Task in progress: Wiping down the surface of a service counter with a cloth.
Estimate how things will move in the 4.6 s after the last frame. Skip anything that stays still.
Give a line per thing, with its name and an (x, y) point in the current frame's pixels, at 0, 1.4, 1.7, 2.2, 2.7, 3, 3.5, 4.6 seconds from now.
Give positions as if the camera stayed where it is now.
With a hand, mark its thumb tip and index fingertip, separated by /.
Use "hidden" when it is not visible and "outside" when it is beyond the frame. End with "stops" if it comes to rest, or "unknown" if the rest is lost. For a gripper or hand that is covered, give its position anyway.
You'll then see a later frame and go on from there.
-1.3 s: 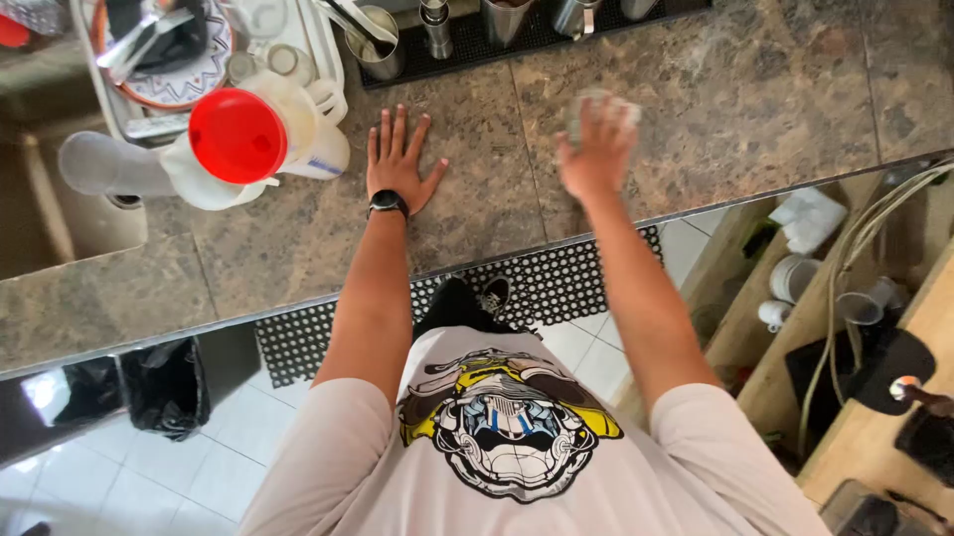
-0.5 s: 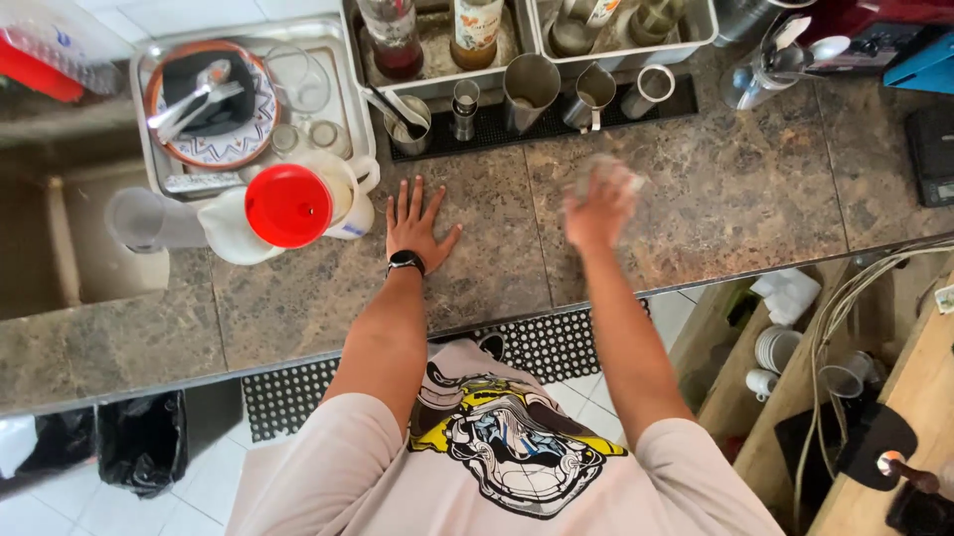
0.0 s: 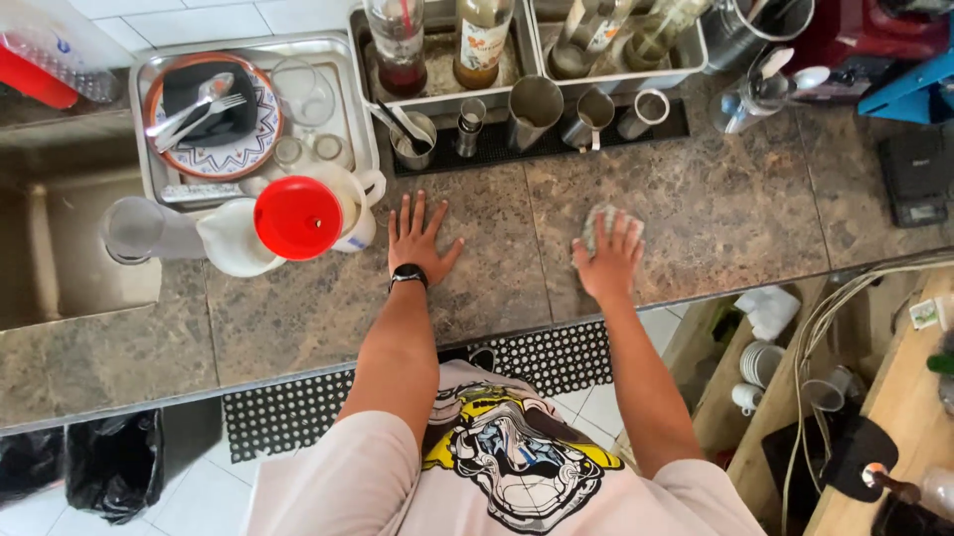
folded grey-green wiping cloth: (613, 234) (613, 240) (525, 230) (604, 201) (625, 220) (509, 219) (612, 206) (567, 272)
right hand: (575, 243)/(601, 212) (580, 250)/(602, 220) (494, 253)/(503, 214) (562, 204)/(590, 177) (599, 218)/(627, 200) (481, 239)/(487, 205) (571, 204)/(604, 181) (538, 304)/(536, 265)

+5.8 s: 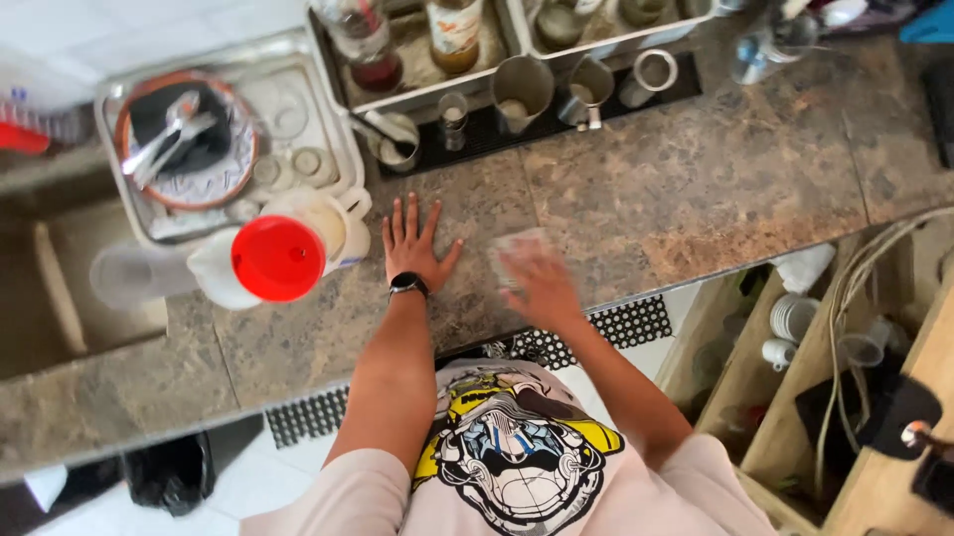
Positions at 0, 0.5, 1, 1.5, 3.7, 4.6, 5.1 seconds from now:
folded grey-green wiping cloth: (522, 258) (553, 198) (607, 205) (621, 259) (672, 233) (654, 199) (593, 229)
right hand: (502, 293)/(498, 253) (516, 221)/(537, 177) (567, 209)/(597, 180) (586, 266)/(607, 231) (637, 230)/(669, 208) (609, 195)/(641, 172) (562, 247)/(576, 214)

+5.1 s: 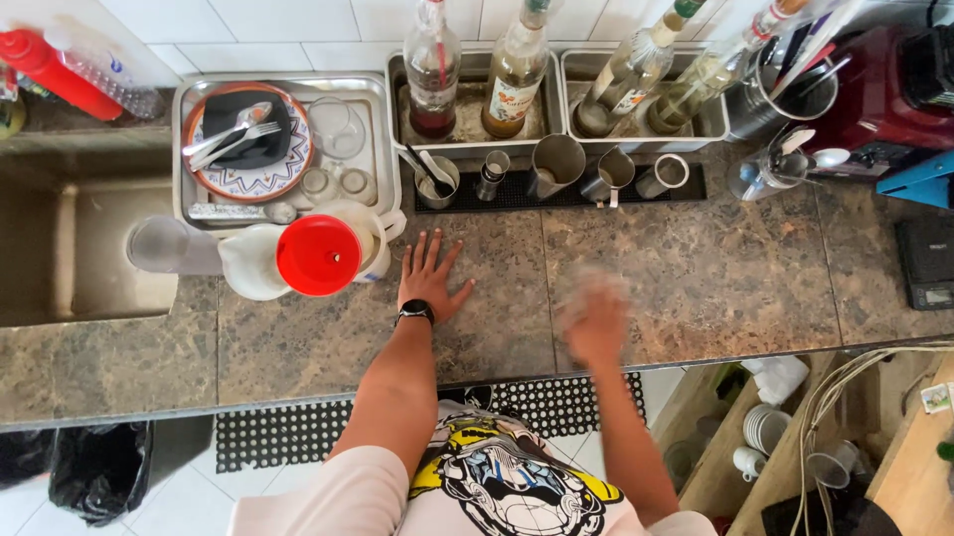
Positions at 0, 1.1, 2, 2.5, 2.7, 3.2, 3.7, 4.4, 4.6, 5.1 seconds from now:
folded grey-green wiping cloth: (598, 293) (662, 294) (576, 272) (638, 284) (645, 280) (581, 313) (546, 293) (626, 279) (528, 314) (586, 287)
right hand: (567, 304)/(584, 277) (622, 284)/(650, 273) (550, 279)/(564, 255) (602, 279)/(624, 253) (604, 273)/(637, 255) (549, 319)/(561, 287) (521, 307)/(538, 272) (595, 280)/(623, 258) (510, 338)/(519, 300) (555, 295)/(576, 268)

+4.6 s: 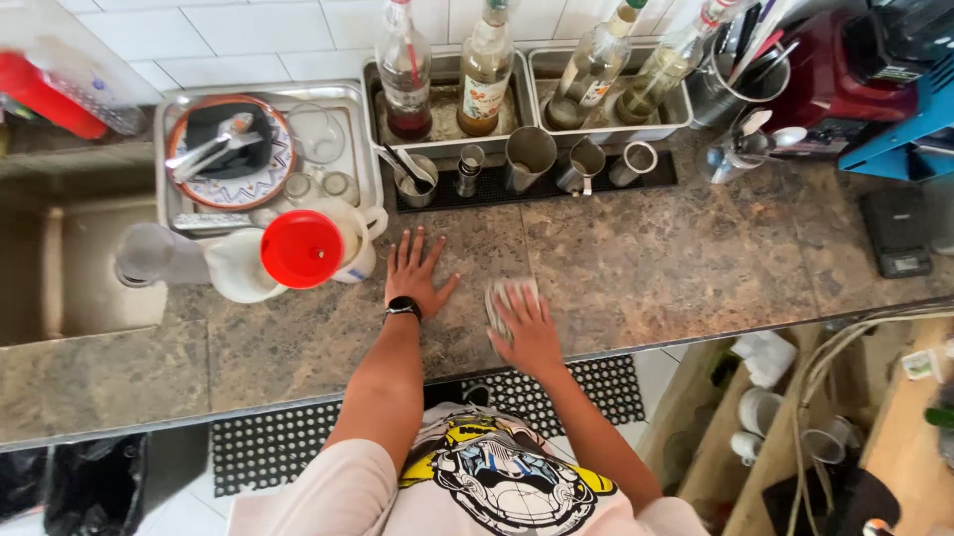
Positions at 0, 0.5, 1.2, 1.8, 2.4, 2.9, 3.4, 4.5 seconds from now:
folded grey-green wiping cloth: (513, 304) (569, 276) (582, 298) (658, 291) (631, 296) (557, 318) (493, 332) (559, 277)
left hand: (456, 279)/(442, 238) (456, 278)/(442, 239) outside outside (442, 330)/(440, 296) (433, 325)/(432, 292) (428, 328)/(429, 294) (434, 330)/(415, 287)
right hand: (497, 329)/(503, 291) (540, 285)/(558, 258) (549, 319)/(568, 283) (622, 289)/(645, 267) (595, 298)/(623, 277) (522, 330)/(539, 298) (469, 343)/(476, 311) (528, 279)/(550, 256)

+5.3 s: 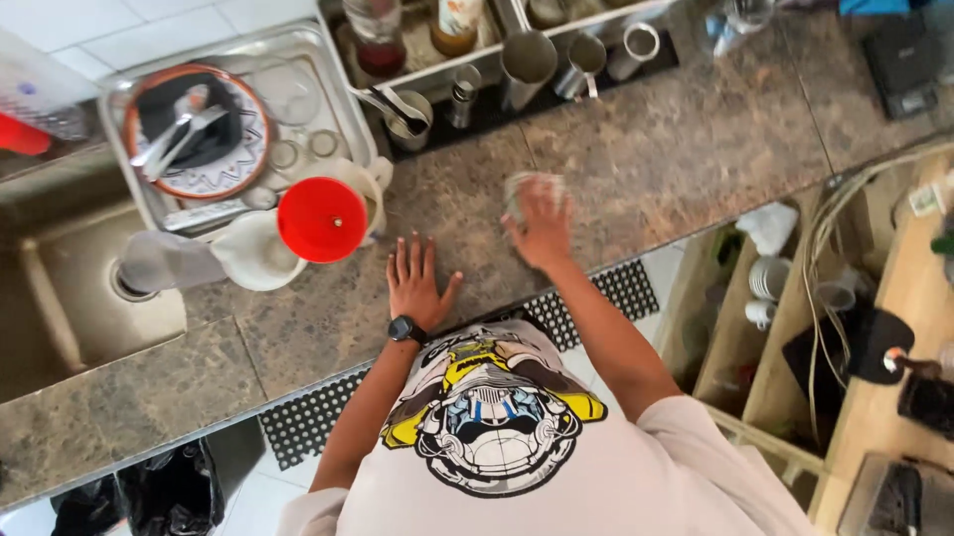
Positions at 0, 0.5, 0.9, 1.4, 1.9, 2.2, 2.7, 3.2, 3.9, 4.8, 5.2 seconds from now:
folded grey-green wiping cloth: (537, 199) (531, 171) (547, 169) (525, 168) (466, 263) (551, 232) (449, 258) (391, 293) (377, 305) (432, 268) (487, 195)
left hand: (461, 277)/(432, 241) (461, 277)/(433, 241) (464, 283)/(432, 244) (463, 282)/(430, 244) (459, 276)/(433, 239) (460, 280)/(440, 245) (499, 271)/(476, 230) (441, 302)/(412, 264) (425, 316)/(399, 278) (480, 284)/(453, 242) (528, 210)/(509, 173)
right hand: (510, 216)/(525, 182) (501, 186)/(514, 162) (517, 176)/(528, 145) (493, 190)/(500, 161) (455, 304)/(444, 267) (514, 245)/(529, 213) (542, 237)/(560, 209) (541, 249)/(559, 218) (544, 248)/(558, 218) stops

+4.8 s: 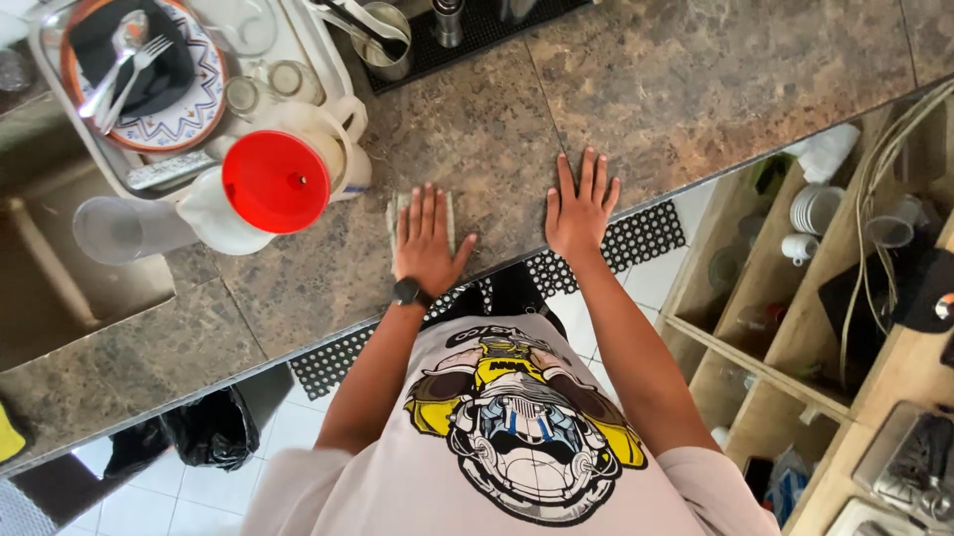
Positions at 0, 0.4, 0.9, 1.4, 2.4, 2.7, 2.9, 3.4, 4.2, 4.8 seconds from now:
folded grey-green wiping cloth: (422, 222) (479, 133) (427, 213) (501, 193) (426, 192) (496, 117) (537, 129) (457, 128) (465, 145) (415, 230)
left hand: (475, 237)/(443, 191) (527, 149)/(504, 105) (469, 226)/(449, 188) (529, 219)/(525, 180) (472, 208)/(447, 166) (539, 140)/(517, 97) (567, 159)/(562, 114) (502, 152)/(475, 109) (506, 169)/(485, 123) (457, 252)/(439, 208)
right hand: (552, 190)/(560, 155) (553, 188)/(560, 156) (552, 193)/(560, 157) (560, 190)/(564, 157) (554, 194)/(563, 159) (558, 196)/(568, 160) (557, 203)/(576, 161) (551, 211)/(571, 167) (547, 205)/(574, 165) (548, 202)/(575, 164)

